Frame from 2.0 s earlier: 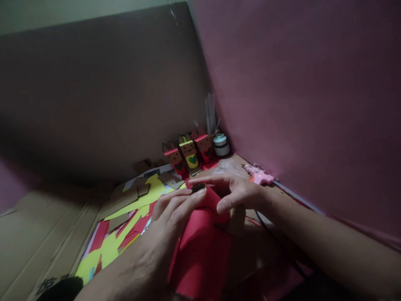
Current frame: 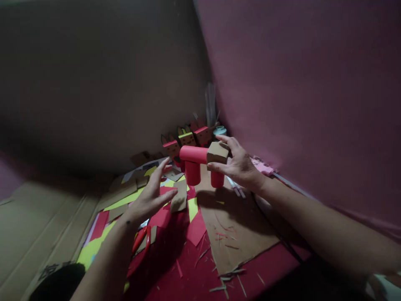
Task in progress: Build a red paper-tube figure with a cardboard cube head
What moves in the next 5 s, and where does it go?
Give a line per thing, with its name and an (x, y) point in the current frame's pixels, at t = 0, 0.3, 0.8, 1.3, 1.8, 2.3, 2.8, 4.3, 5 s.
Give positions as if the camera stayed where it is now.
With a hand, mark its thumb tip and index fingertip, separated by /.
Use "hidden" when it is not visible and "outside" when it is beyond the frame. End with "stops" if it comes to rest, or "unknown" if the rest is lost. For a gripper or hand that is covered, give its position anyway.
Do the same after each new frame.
red paper-tube figure with cardboard cube head: (204, 161) (201, 168) (201, 171) (203, 169) (203, 169) (203, 168) (204, 168) (208, 166) (208, 166)
left hand: (177, 187)/(170, 159) (186, 191)/(182, 164) (202, 187)/(199, 176) (206, 185)/(202, 175) (198, 177)/(191, 167) (198, 178)/(190, 170) (199, 177)/(190, 170) (207, 185)/(198, 171) (204, 188)/(197, 168)
right hand: (208, 165)/(214, 137) (206, 173)/(207, 144) (205, 181)/(211, 148) (207, 181)/(213, 160) (207, 180)/(214, 161) (206, 180)/(214, 161) (206, 179)/(214, 160) (211, 179)/(214, 151) (210, 178)/(214, 152)

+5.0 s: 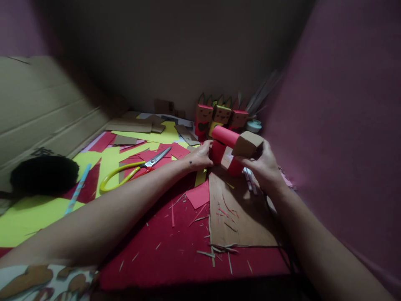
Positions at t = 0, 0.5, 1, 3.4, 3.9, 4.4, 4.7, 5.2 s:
red paper-tube figure with cardboard cube head: (234, 146) (244, 133) (234, 135) (248, 172) (216, 162) (201, 161) (194, 159) (210, 173)
scissors with yellow and red handles: (144, 165) (144, 165) (144, 165) hidden (160, 182) (147, 176) (140, 172) (142, 168)
left hand: (216, 165)/(218, 145) (217, 160)/(218, 140) (239, 162)/(225, 152) unknown
right hand: (236, 157)/(250, 137) (259, 140)/(256, 138) (250, 146)/(242, 149) (229, 197)/(239, 176) (207, 184)/(210, 168) (188, 180)/(197, 162) (182, 177)/(192, 161) (199, 182)/(196, 158)

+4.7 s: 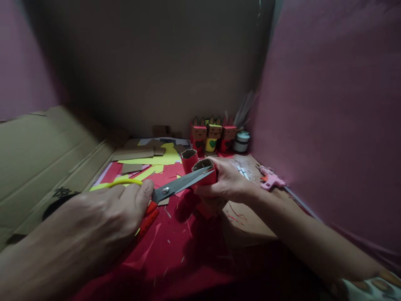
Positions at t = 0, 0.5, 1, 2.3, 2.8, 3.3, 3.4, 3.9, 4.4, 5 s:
red paper-tube figure with cardboard cube head: (202, 176) (218, 184) (220, 171) (232, 159) (236, 155) (241, 153) (243, 154) (245, 153) (243, 152) (233, 144)
scissors with yellow and red handles: (155, 195) (160, 191) (172, 192) hidden (183, 199) (188, 202) (189, 203) (191, 206) (195, 208) (195, 200)
left hand: (131, 205)/(140, 211) (138, 199)/(147, 204) (158, 200)/(167, 192) unknown
right hand: (196, 192)/(201, 178) (212, 193)/(204, 174) (215, 189)/(211, 174) (214, 178)/(213, 160) (216, 174)/(218, 151) (219, 170)/(219, 151) (220, 170)/(220, 151) (221, 168)/(221, 151) (223, 167)/(214, 155) (216, 160)/(207, 149)

